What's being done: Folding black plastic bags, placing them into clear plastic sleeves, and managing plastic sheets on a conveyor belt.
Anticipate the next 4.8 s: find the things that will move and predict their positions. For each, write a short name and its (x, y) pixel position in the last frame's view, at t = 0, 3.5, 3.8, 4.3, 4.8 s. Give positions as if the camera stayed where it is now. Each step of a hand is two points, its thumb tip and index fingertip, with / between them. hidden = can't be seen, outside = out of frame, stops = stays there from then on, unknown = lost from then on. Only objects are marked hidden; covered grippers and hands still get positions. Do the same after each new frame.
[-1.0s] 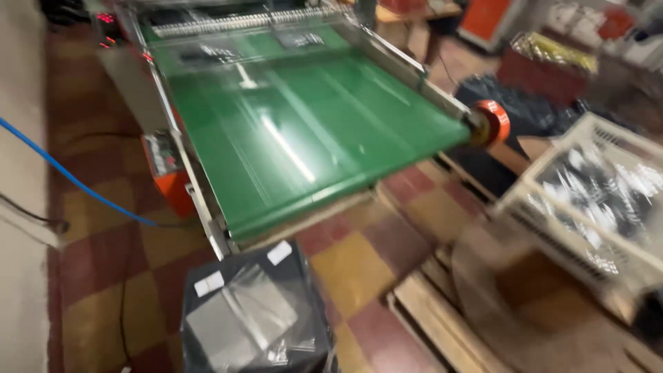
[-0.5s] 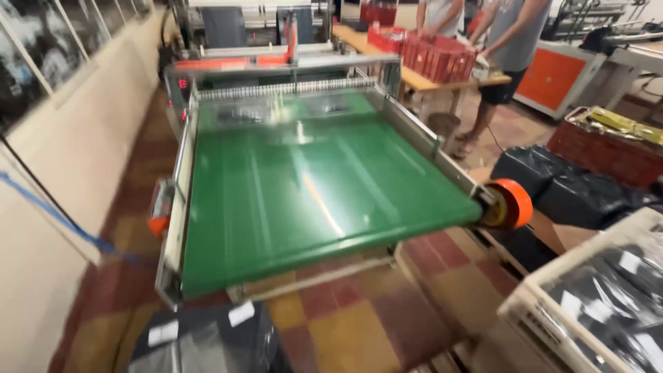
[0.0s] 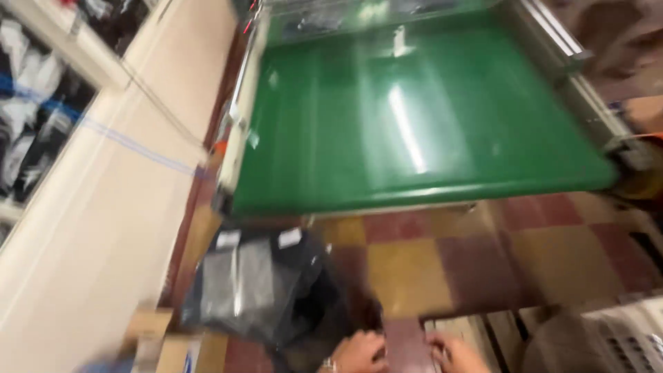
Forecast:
left hand: (386, 360)/(382, 349) (395, 187)/(390, 189) (393, 189)/(393, 182) (393, 180)/(394, 174) (405, 179)/(408, 172)
right hand: (427, 345)/(421, 336) (444, 189)/(445, 182) (450, 177)/(450, 171) (451, 170)/(453, 163) (473, 165)/(481, 151)

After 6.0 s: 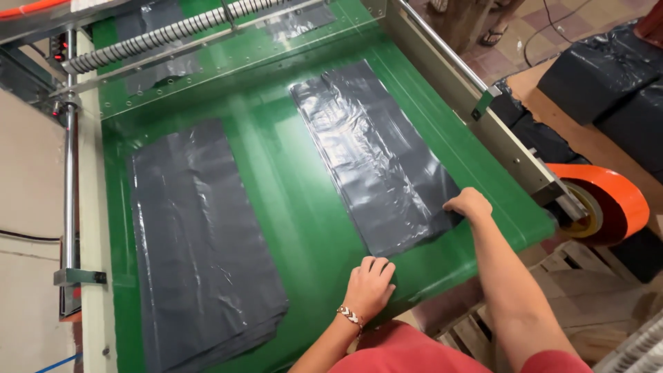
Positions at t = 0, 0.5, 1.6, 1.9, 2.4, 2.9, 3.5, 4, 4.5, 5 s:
stack of black plastic bags: (375, 157) (367, 151) (362, 203) (360, 198) (361, 192) (357, 223) (368, 229) (376, 237) (395, 244) (383, 247)
left hand: (390, 286)/(389, 271) (372, 242)/(371, 233) (313, 186)/(308, 187) (312, 186)/(304, 189) (384, 202)/(375, 194) (281, 217)/(317, 211) (368, 234)/(355, 209) (358, 279)/(349, 282) (371, 243)/(361, 244) (278, 330)/(245, 296)
right hand: (445, 209)/(457, 209) (438, 176)/(436, 158) (382, 153)/(385, 154) (375, 150)/(382, 131) (370, 157)/(371, 146) (405, 228)/(399, 224) (345, 229)/(347, 203) (366, 290)/(355, 260) (415, 254)/(415, 257) (294, 286)/(290, 266)

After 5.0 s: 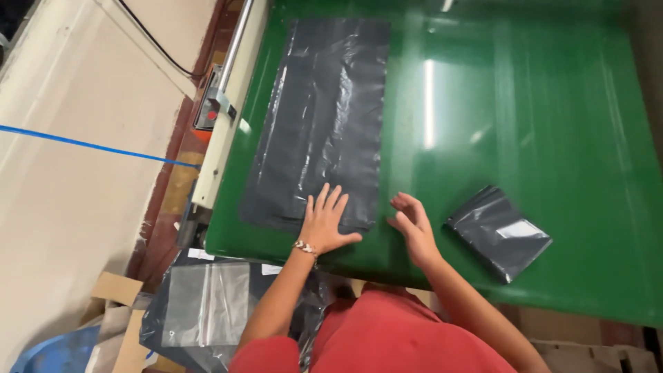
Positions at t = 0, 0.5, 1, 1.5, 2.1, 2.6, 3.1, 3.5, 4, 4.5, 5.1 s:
stack of black plastic bags: (323, 124) (318, 125) (336, 164) (375, 153) (376, 144) (372, 138) (366, 159) (371, 163) (374, 166) (373, 203) (418, 205)
left hand: (362, 241)/(345, 197) (332, 211)/(337, 201) (273, 251)/(277, 247) (328, 107)/(320, 98) (343, 108)/(334, 94) (323, 114)/(357, 132) (308, 155)/(297, 151) (375, 179)/(372, 155) (334, 207)/(328, 206) (339, 198)/(336, 193) (374, 195)/(366, 179)
right hand: (398, 214)/(400, 195) (376, 204)/(367, 172) (384, 250)/(382, 240) (428, 122)/(434, 109) (402, 117)/(411, 93) (405, 112)/(404, 95) (413, 199)/(409, 186) (357, 169)/(366, 146) (354, 225)/(349, 186) (391, 224)/(384, 228) (479, 236)/(484, 230)

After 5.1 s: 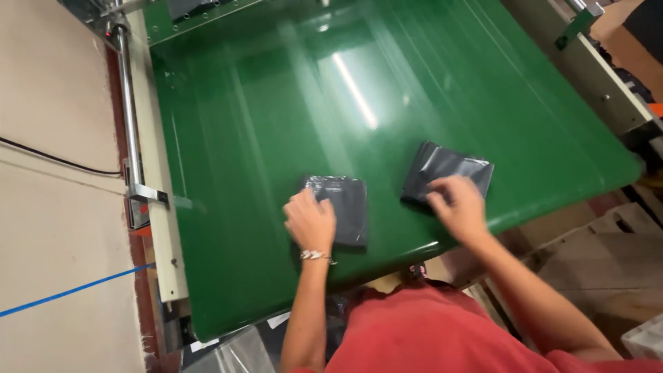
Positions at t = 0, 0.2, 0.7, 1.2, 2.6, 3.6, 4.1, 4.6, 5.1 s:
stack of black plastic bags: (448, 176) (447, 179) (371, 199) (334, 216) (419, 202) (414, 209) (402, 222) (397, 222) (389, 216)
stack of black plastic bags: (337, 210) (321, 209) (321, 209) (331, 249) (377, 252) (375, 261) (377, 247) (375, 240) (351, 271)
small white paper label: (278, 320) (278, 320) (278, 320) (278, 320) (279, 318) (240, 359) (384, 224) (403, 209) (396, 207)
left hand: (325, 204)/(310, 194) (422, 175)/(399, 159) (350, 190)/(334, 181) (324, 197)/(297, 204) (275, 322)/(281, 319) (242, 358)/(249, 359) (387, 231)/(386, 234) (408, 223)/(409, 226) (343, 294)/(343, 301)
right hand: (431, 194)/(432, 186) (463, 183)/(476, 155) (384, 191)/(374, 170) (348, 203)/(331, 185) (420, 192)/(417, 186) (415, 196)/(410, 187) (408, 204)/(404, 189) (403, 207)/(403, 199) (396, 203)/(398, 197)

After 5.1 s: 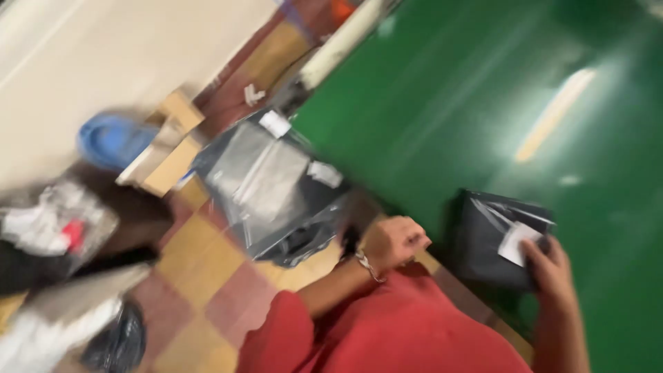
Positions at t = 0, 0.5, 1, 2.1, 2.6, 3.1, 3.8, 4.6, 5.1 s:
stack of black plastic bags: (502, 240) (524, 249) (401, 225) hidden hidden hidden hidden hidden hidden
stack of black plastic bags: (495, 247) (517, 255) (396, 231) hidden hidden hidden hidden hidden hidden
small white paper label: (518, 243) (548, 255) (432, 251) hidden hidden hidden hidden hidden hidden
clear plastic sleeve: (259, 171) (259, 171) (245, 173) (230, 169) (251, 177) (249, 179) (246, 180) (245, 180) (242, 175)
left hand: (425, 237)/(415, 240) (285, 196)/(279, 191) (216, 187)/(221, 186) (234, 188)/(238, 190) (209, 197)/(207, 192) (207, 187)/(202, 189) (207, 189)/(202, 192) (210, 188)/(206, 192) (208, 184)/(202, 181)
right hand: (526, 243)/(530, 241) (547, 247)/(550, 262) (400, 185)/(407, 178) (212, 185)/(217, 179) (214, 182)/(218, 181) (219, 178)/(222, 177) (219, 182)/(224, 180) (220, 179)/(222, 177) (225, 182)/(228, 180)

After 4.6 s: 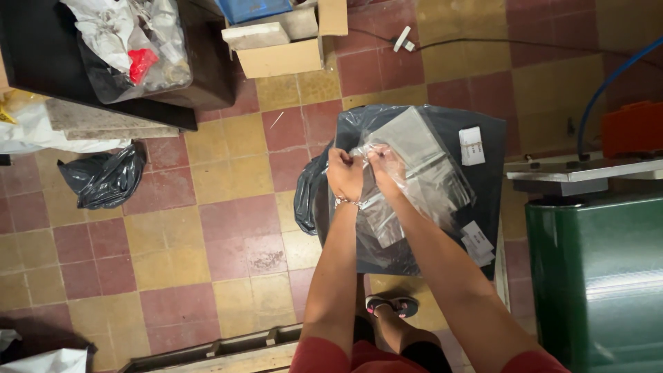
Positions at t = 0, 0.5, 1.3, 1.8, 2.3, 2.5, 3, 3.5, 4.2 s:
clear plastic sleeve: (406, 186) (411, 181) (438, 166) outside outside outside outside outside outside
left hand: (353, 157)/(346, 158) (365, 161)/(361, 152) (366, 162)/(360, 151) (611, 253)/(610, 231) outside outside outside outside outside
right hand: (367, 150)/(370, 149) (365, 154)/(368, 153) (382, 155)/(382, 153) (567, 257)/(585, 242) outside outside outside outside outside

